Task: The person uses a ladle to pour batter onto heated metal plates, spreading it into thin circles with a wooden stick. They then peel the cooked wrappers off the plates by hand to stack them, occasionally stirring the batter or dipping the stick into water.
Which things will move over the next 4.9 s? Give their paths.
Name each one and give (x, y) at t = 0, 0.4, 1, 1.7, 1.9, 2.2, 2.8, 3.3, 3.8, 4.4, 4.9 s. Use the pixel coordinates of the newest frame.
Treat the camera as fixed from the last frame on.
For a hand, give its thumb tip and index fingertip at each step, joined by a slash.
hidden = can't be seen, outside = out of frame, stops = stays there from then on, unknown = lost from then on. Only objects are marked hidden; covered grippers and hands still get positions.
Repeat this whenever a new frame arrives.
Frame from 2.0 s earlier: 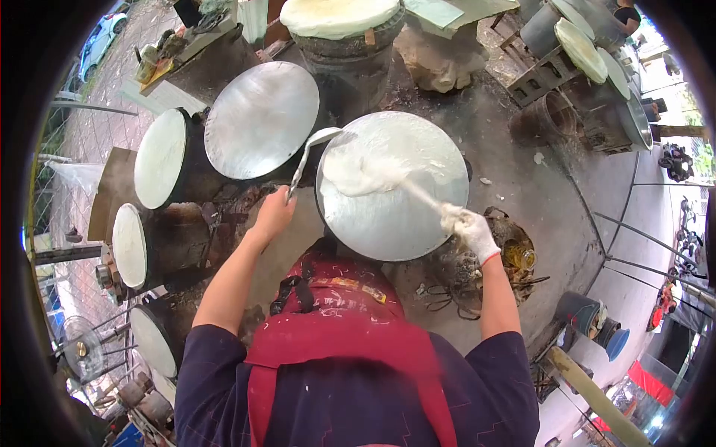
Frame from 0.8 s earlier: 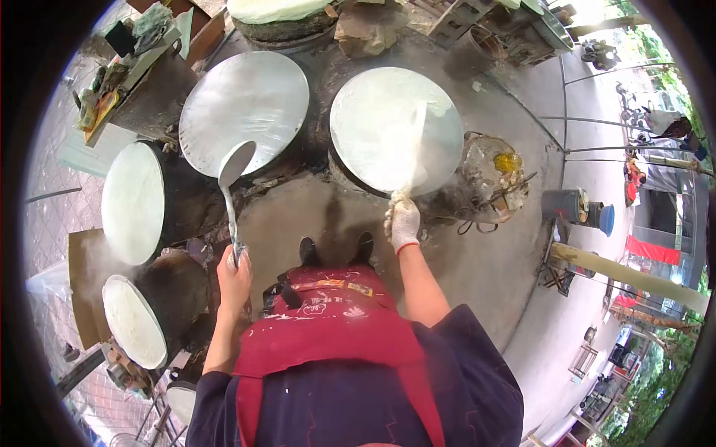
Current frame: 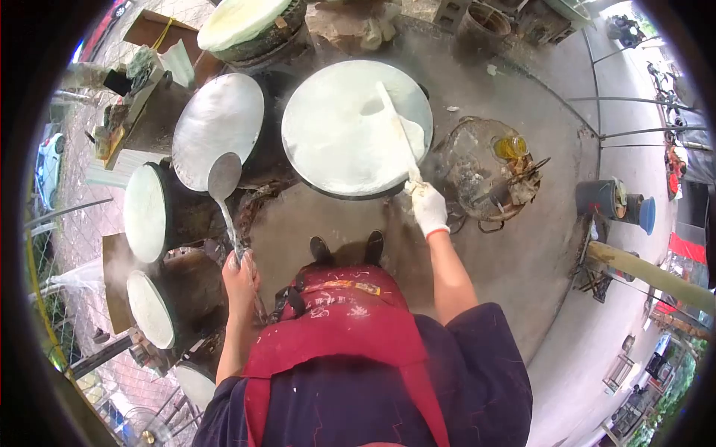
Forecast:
metal ladle: (226, 215) (241, 203) (243, 210) (257, 171) (295, 123) (351, 102) (331, 143) (203, 115) (191, 109) (143, 157) (128, 200)
wooden spreading stick: (398, 132) (402, 118) (374, 78) (413, 134) (422, 132) (423, 167) (360, 152) (399, 155) (225, 113) (215, 113) (193, 121)
left hand: (248, 251)/(251, 258) (260, 239)/(265, 244) (264, 246)/(268, 249) (274, 212)/(276, 221) (302, 145)/(299, 156) (351, 114)/(350, 122) (327, 148)/(321, 153) (190, 134)/(198, 137) (197, 120)/(200, 124) (147, 180)/(149, 180) (135, 219)/(137, 220)
right hand: (414, 182)/(416, 192) (431, 168)/(435, 175) (416, 104)/(420, 94) (439, 182)/(433, 178) (442, 176)/(437, 172) (425, 208)/(424, 201) (370, 208)/(366, 207) (396, 212)/(396, 205) (236, 155)/(245, 149) (220, 144)/(224, 137) (215, 139)/(216, 132)

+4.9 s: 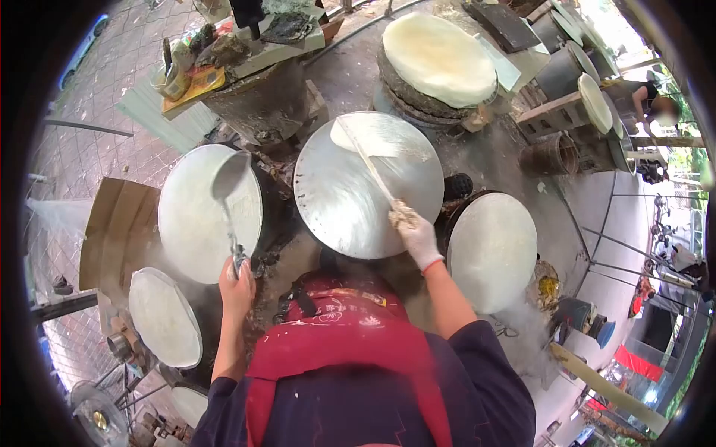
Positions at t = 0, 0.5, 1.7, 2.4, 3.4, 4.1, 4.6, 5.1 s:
metal ladle: (229, 221) (239, 239) (291, 208) (282, 264) (232, 312) (278, 319) (262, 335) (275, 300)
wooden spreading stick: (368, 165) (407, 146) (380, 158) (348, 222) (370, 256) (401, 219) (410, 126) (425, 226)
left hand: (242, 261)/(246, 264) (260, 276)/(264, 280) (291, 238)/(283, 240) (278, 307)/(275, 304) (253, 340)/(255, 346) (303, 344)/(305, 345) (293, 361)/(296, 362) (298, 330)/(301, 335)
right hand: (400, 218)/(399, 207) (436, 191)/(431, 183) (429, 187)/(422, 179) (348, 259)/(341, 266) (383, 281)/(387, 283) (427, 264)/(425, 256) (435, 157)/(447, 146) (434, 262)/(430, 261)

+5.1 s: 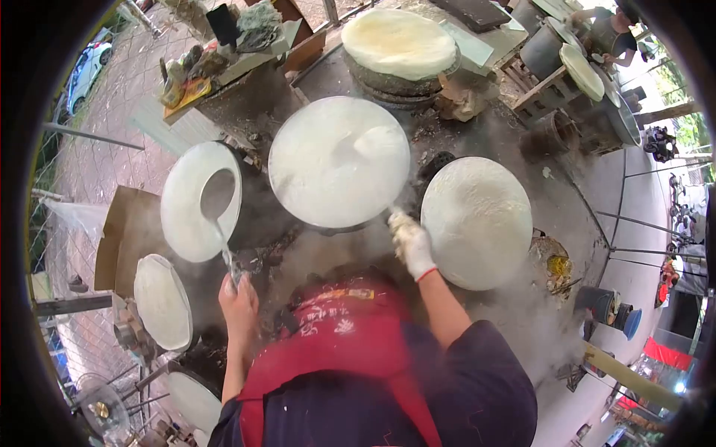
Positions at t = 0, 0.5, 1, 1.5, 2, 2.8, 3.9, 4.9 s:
metal ladle: (224, 241) (229, 239) (243, 237) (306, 179) (282, 213) (164, 392) outside outside
wooden spreading stick: (383, 184) (383, 175) (359, 178) (374, 208) (329, 198) (185, 286) (122, 386) outside
thin round cooked wrapper: (162, 302) (162, 302) (162, 302) (162, 302) (162, 302) (162, 302) (150, 358) outside
left hand: (244, 274)/(246, 280) (248, 267)/(252, 277) (263, 263)/(266, 270) (314, 188)/(314, 195) (280, 214)/(278, 223) (177, 405)/(183, 402) outside outside
right hand: (397, 222)/(393, 221) (401, 214)/(399, 205) (401, 210)/(398, 204) (380, 254)/(378, 248) (356, 252)/(350, 246) (220, 311)/(222, 303) (127, 365)/(122, 364) outside

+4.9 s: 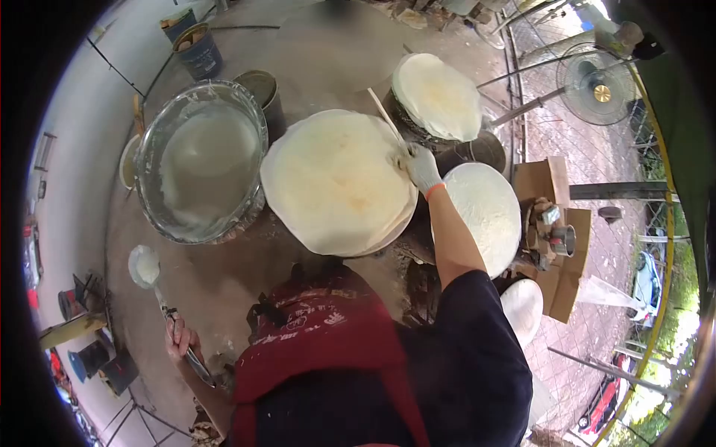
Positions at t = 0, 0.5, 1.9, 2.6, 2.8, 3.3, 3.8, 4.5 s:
metal ladle: (163, 304) (176, 249) (175, 218) (217, 178) (192, 210) (170, 264) (65, 182) (197, 146)
wooden spreading stick: (389, 121) (404, 121) (382, 75) (265, 230) (256, 251) (204, 289) (233, 263) (325, 254)
thin round cooked wrapper: (339, 181) (342, 183) (437, 95) stops
left hand: (167, 322)/(174, 315) (174, 275)/(183, 268) (167, 243)/(179, 243) (205, 185)/(203, 185) (189, 215)/(183, 221) (163, 266)/(165, 274) (63, 188)/(72, 195) (190, 139)/(193, 153)
right hand: (401, 163)/(398, 153) (411, 169)/(416, 155) (417, 103)/(420, 85) (253, 294)/(271, 283) (250, 310)/(266, 300) (215, 344)/(219, 335) (217, 346)/(234, 331) (295, 321)/(312, 312)

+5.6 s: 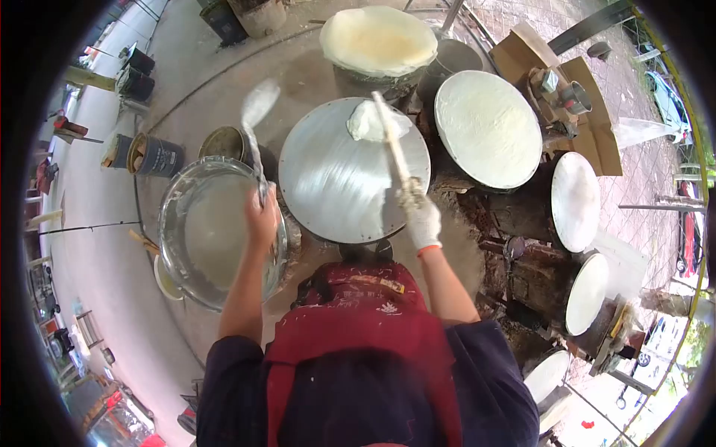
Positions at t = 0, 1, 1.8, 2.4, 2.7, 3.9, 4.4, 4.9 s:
metal ladle: (255, 154) (259, 226) (268, 253) (271, 244) (278, 216) (224, 327) (263, 320) (298, 322)
wooden spreading stick: (393, 143) (348, 151) (336, 167) (330, 161) (350, 152) (367, 208) (365, 235) (411, 203)
left hand: (268, 190)/(275, 186) (278, 246)/(284, 250) (288, 267)/(294, 266) (288, 255)/(290, 263) (294, 243)/(289, 250) (242, 340)/(249, 340) (282, 333)/(291, 330) (317, 330)/(323, 328)
right hand: (407, 192)/(407, 187) (385, 185)/(383, 178) (395, 167)/(385, 163) (393, 152)/(381, 145) (409, 147)/(395, 146) (361, 251)/(360, 256) (395, 254)/(399, 253) (442, 224)/(446, 225)

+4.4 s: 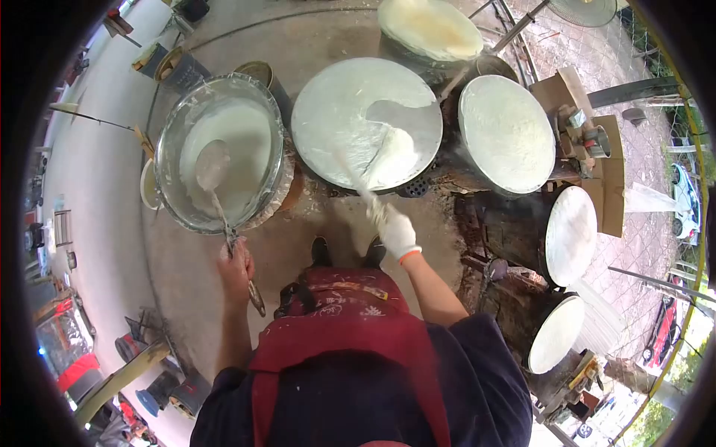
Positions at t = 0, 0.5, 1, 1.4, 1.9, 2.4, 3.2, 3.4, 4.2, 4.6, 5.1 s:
metal ladle: (224, 220) (257, 229) (262, 230) (267, 209) (298, 186) (361, 93) (324, 102) (408, 102) (610, 263) (601, 231) (600, 191)
wooden spreading stick: (357, 181) (412, 166) (409, 113) (402, 99) (422, 140) (407, 149) (374, 159) (361, 178) (585, 291) (583, 270) (587, 240)
left hand: (237, 240)/(247, 243) (273, 246)/(280, 248) (277, 241)/(283, 244) (285, 231)/(292, 235) (311, 204)/(316, 212) (359, 109)/(356, 119) (302, 113)/(310, 126) (380, 99)/(384, 121) (610, 266)/(600, 269) (595, 239)/(592, 233) (591, 199)/(589, 201)
right hand: (380, 208)/(384, 212) (437, 196)/(439, 201) (447, 146)/(453, 142) (428, 164)/(427, 153) (441, 189)/(433, 189) (425, 208)/(423, 201) (368, 198)/(370, 196) (372, 232)/(377, 223) (560, 316)/(562, 311) (565, 278)/(563, 276) (571, 258)/(568, 255)

